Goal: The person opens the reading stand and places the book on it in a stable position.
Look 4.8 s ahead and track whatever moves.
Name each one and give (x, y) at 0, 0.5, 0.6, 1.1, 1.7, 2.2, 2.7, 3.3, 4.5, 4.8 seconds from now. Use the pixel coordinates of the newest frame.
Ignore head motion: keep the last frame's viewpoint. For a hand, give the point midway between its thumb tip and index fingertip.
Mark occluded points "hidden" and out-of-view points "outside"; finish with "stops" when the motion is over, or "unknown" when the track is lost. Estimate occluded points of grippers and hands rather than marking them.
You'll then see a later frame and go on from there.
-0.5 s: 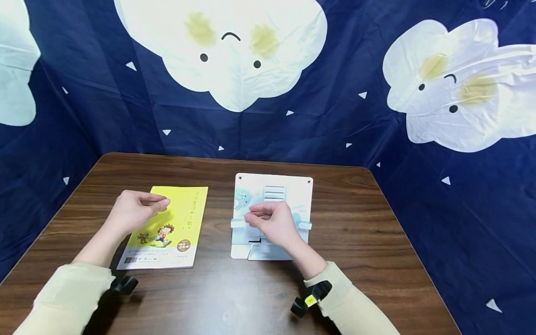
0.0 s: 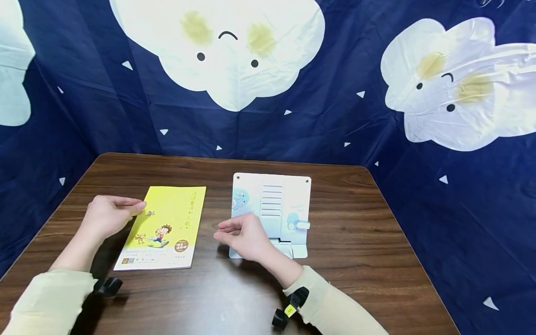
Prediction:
yellow children's book: (164, 224) (164, 224) (164, 224) (163, 224) (161, 227) (157, 229) (155, 230) (155, 234) (154, 231) (155, 227)
left hand: (132, 204) (125, 211) (125, 212) (125, 216) (125, 217) (123, 219) (121, 219) (121, 221) (120, 218) (119, 214)
right hand: (207, 234) (191, 242) (191, 241) (188, 236) (186, 236) (178, 238) (177, 238) (175, 240) (174, 238) (176, 235)

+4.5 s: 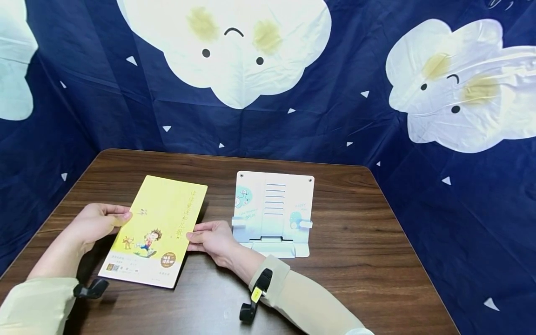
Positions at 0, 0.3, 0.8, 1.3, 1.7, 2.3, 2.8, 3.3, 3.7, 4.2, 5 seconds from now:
yellow children's book: (157, 228) (158, 224) (159, 219) (159, 212) (164, 204) (182, 191) (202, 181) (221, 175) (238, 171) (259, 169) (274, 172)
left hand: (123, 215) (121, 211) (120, 205) (119, 197) (122, 188) (137, 177) (156, 171) (176, 169) (195, 165) (218, 164) (234, 168)
right hand: (177, 236) (179, 233) (181, 228) (181, 224) (186, 216) (206, 202) (227, 190) (247, 181) (262, 177) (282, 174) (295, 177)

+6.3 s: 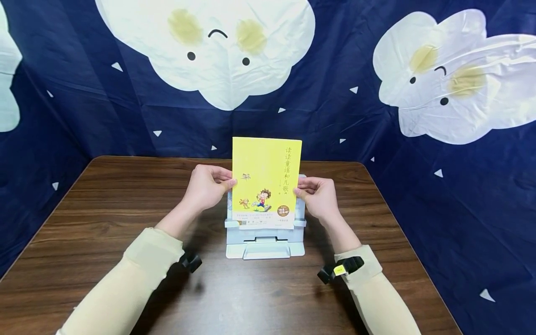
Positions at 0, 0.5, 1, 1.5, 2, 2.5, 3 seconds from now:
yellow children's book: (265, 183) (265, 188) (266, 192) (266, 195) (265, 199) stops
left hand: (226, 180) (227, 183) (228, 187) (228, 191) (228, 195) stops
right hand: (288, 186) (287, 191) (288, 194) (288, 198) stops

